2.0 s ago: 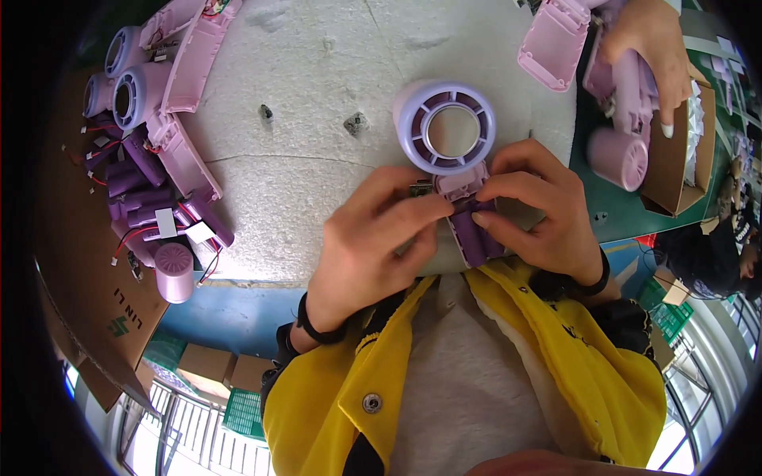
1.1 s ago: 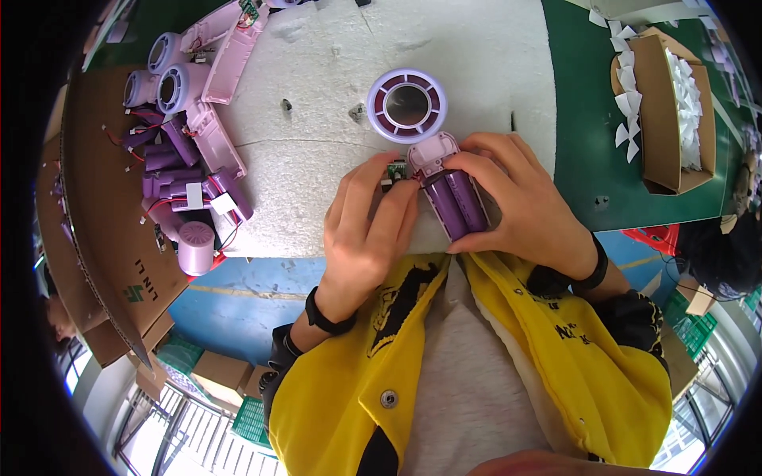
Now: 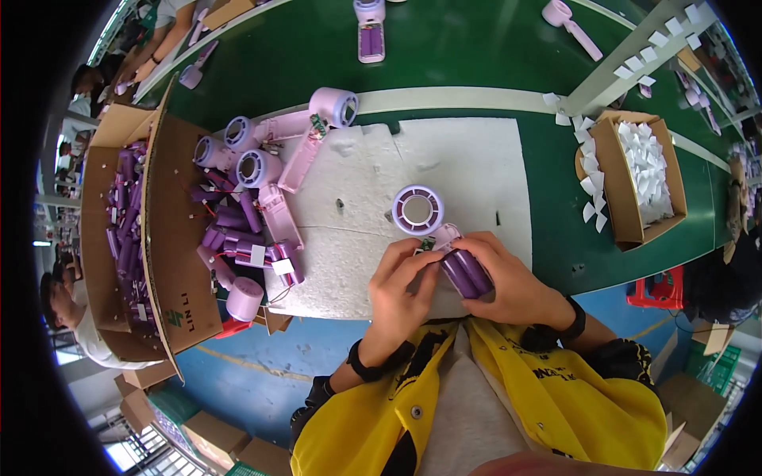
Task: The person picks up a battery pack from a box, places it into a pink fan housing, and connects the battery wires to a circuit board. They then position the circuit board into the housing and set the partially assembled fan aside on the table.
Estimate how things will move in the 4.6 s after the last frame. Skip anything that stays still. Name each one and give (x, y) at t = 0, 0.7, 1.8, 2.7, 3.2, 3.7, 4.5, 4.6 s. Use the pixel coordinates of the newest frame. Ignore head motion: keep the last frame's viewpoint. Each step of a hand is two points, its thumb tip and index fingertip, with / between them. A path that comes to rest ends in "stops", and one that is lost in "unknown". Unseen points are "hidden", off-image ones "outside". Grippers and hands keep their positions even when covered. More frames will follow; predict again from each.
pink fan with battery: (443, 242) (475, 180) (124, 328) hidden hidden hidden hidden hidden
pink fan housing: (272, 196) (272, 196) (272, 196) (272, 196) (290, 195) (336, 164) (465, 192) (465, 192)
purple battery pack: (285, 264) (285, 264) (285, 264) (285, 264) (285, 264) (323, 262) (490, 219) (506, 201)
left hand: (431, 267)/(435, 252) (467, 229)/(443, 193) (130, 333)/(128, 326) (127, 344)/(125, 339) (295, 299)/(280, 285) (350, 272)/(320, 244) (472, 242)/(475, 209) (432, 217)/(410, 175)
right hand: (465, 306)/(453, 246) (512, 243)/(492, 194) (490, 207)/(485, 204) (466, 227)/(463, 223) (311, 192)/(318, 176) (348, 157)/(343, 145) (471, 218)/(470, 188) (475, 216)/(478, 187)

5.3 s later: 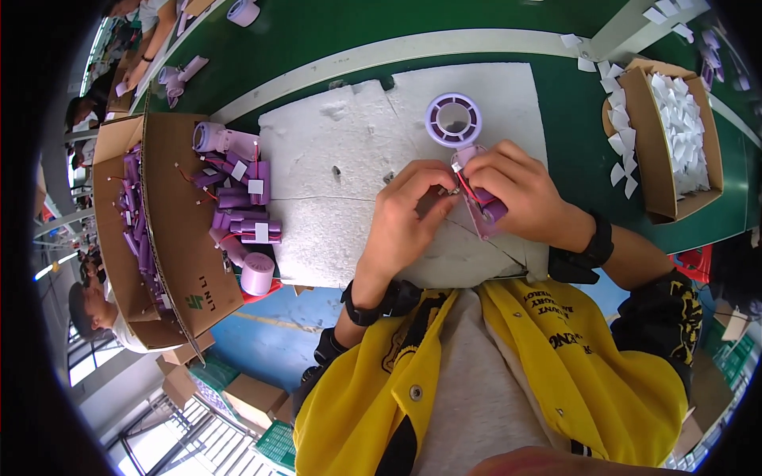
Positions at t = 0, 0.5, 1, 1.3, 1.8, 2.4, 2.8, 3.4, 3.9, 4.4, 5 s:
purple battery pack: (491, 207) (491, 208) (490, 211) (519, 190) hidden hidden hidden hidden hidden (492, 198) (491, 195)
green circuit board: (450, 190) (454, 192) (441, 192) (440, 198) (444, 195) (450, 190) (455, 190) (452, 192) (454, 188) (465, 188) (478, 184)
left hand: (453, 200)/(451, 181) (452, 205)/(463, 183) (448, 207)/(455, 187) (450, 216)/(451, 189) (458, 212)/(461, 192) (453, 212)/(448, 184) (451, 214)/(450, 187) (455, 214)/(447, 194) (454, 211)/(451, 185) (453, 206)/(457, 175) (459, 201)/(462, 180)
right hand: (482, 193)/(478, 180) (493, 205)/(483, 191) (469, 210)/(476, 195) (485, 210)/(493, 197) (482, 205)/(476, 196) (483, 209)/(478, 200) (484, 211)/(479, 203) (480, 205)/(481, 199) (480, 208)/(480, 201) (476, 198)/(465, 170) (484, 194)/(469, 170)

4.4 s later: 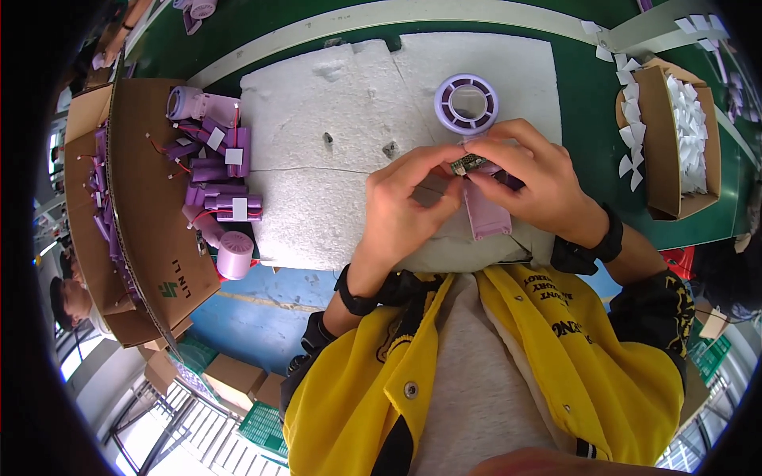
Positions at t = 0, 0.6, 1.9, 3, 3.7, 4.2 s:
purple battery pack: (508, 178) (511, 175) (534, 176) (536, 174) (529, 157) (515, 158)
green circuit board: (468, 164) (482, 161) (490, 163) (487, 152) (489, 148) (474, 153)
left hand: (453, 183)/(460, 150) (461, 178)/(466, 155) (470, 178)/(479, 141) (470, 167)/(490, 139) (482, 161)/(498, 134) (464, 170)/(480, 143)
right hand: (478, 175)/(471, 145) (488, 172)/(476, 146) (505, 168)/(502, 153) (527, 186)/(510, 141) (552, 164)/(553, 151) (544, 175)/(544, 165)

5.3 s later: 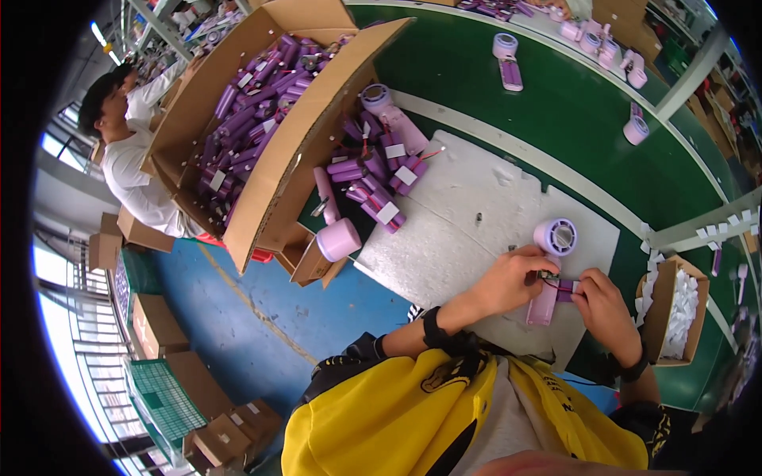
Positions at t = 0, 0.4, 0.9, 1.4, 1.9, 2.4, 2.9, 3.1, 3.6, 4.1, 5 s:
pink fan housing: (549, 264) (553, 263) (550, 260) (551, 262) (551, 260) (552, 262) (536, 267) (525, 262) (526, 266) (546, 261) (598, 114)
purple battery pack: (570, 290) (574, 290) (572, 292) (570, 316) (566, 310) (545, 304) (533, 306) (524, 302) (523, 306) (538, 304) (605, 132)
pink fan housing: (393, 118) (393, 118) (393, 118) (393, 118) (393, 118) (393, 118) (393, 118) (393, 118) (393, 118) (393, 118) (420, 125)
left hand: (534, 284)/(553, 268) (539, 283)/(555, 268) (538, 279)/(555, 264) (541, 285)/(556, 266) (542, 284)/(557, 267) (537, 282)/(557, 269) (524, 283)/(547, 269) (517, 284)/(538, 268) (516, 298)/(537, 265) (535, 289)/(549, 252) (468, 182)/(469, 161)
right hand: (575, 298)/(579, 292) (706, 283)/(710, 276) (565, 301)/(568, 271) (575, 344)/(562, 281) (565, 338)/(564, 285) (545, 330)/(554, 292) (533, 331)/(543, 304) (524, 329)/(535, 303) (521, 328)/(531, 282) (540, 314)/(548, 273) (436, 127)/(438, 123)

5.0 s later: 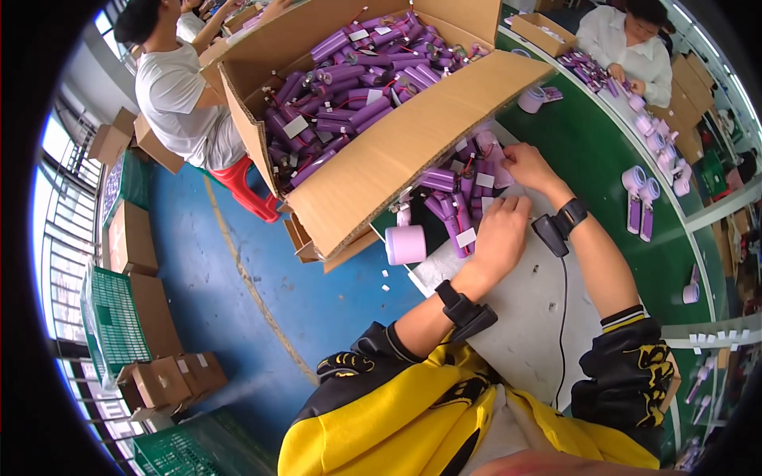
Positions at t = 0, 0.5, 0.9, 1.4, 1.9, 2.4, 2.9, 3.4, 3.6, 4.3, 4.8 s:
pink fan housing: (494, 156) (602, 213) (573, 320) (564, 303) (564, 303) (580, 303) (590, 311) (591, 316) (586, 308) stops
purple battery pack: hidden hidden hidden (600, 338) (582, 329) (574, 336) (589, 340) (598, 349) (598, 339) (574, 337) (577, 338)
green circuit board: hidden hidden hidden hidden hidden (556, 307) (571, 306) (575, 307) (564, 299) (558, 302) hidden
left hand: (517, 226)/(526, 208) (552, 238)/(556, 232) (591, 317)/(596, 315) (556, 314)/(566, 291) (552, 310)/(572, 288) (551, 321)/(563, 310) (568, 320)/(579, 310) (570, 320)/(585, 314) (557, 312)/(572, 306) (554, 315)/(565, 306) (560, 315)/(561, 311)
right hand: (502, 163)/(503, 159) (616, 238)/(610, 242) (565, 346)/(570, 336) (572, 330)/(578, 321) (564, 318)/(575, 319) (561, 326)/(571, 329) (570, 334)/(580, 335) (579, 341)/(585, 337) (579, 329)/(587, 324) (568, 322)/(574, 326) (563, 324)/(571, 320)

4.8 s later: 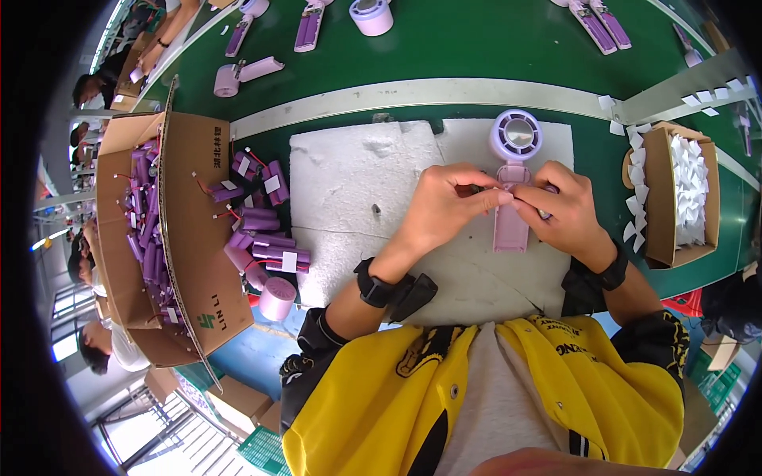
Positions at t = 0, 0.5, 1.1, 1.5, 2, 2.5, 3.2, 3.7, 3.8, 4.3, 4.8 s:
green circuit board: hidden hidden (482, 189) (483, 180) (483, 172) (475, 184) (484, 172) (492, 175) (491, 175) (493, 183) (510, 187)
left hand: (501, 200)/(501, 191) (500, 203)/(504, 190) (486, 212)/(491, 178) (486, 201)/(487, 173) (483, 194)/(488, 165) (477, 201)/(480, 175) (480, 195)/(482, 165) (484, 197)/(489, 165) (484, 197)/(488, 165) (490, 205)/(494, 176) (491, 204)/(507, 177)
right hand: (518, 202)/(520, 195) (518, 202)/(512, 189) (513, 203)/(505, 190) (514, 199)/(508, 188) (515, 190)/(510, 181) (514, 189)/(512, 180) (519, 196)/(513, 185) (515, 202)/(509, 191) (516, 203)/(508, 193) (516, 207)/(510, 198) (512, 199)/(517, 175)

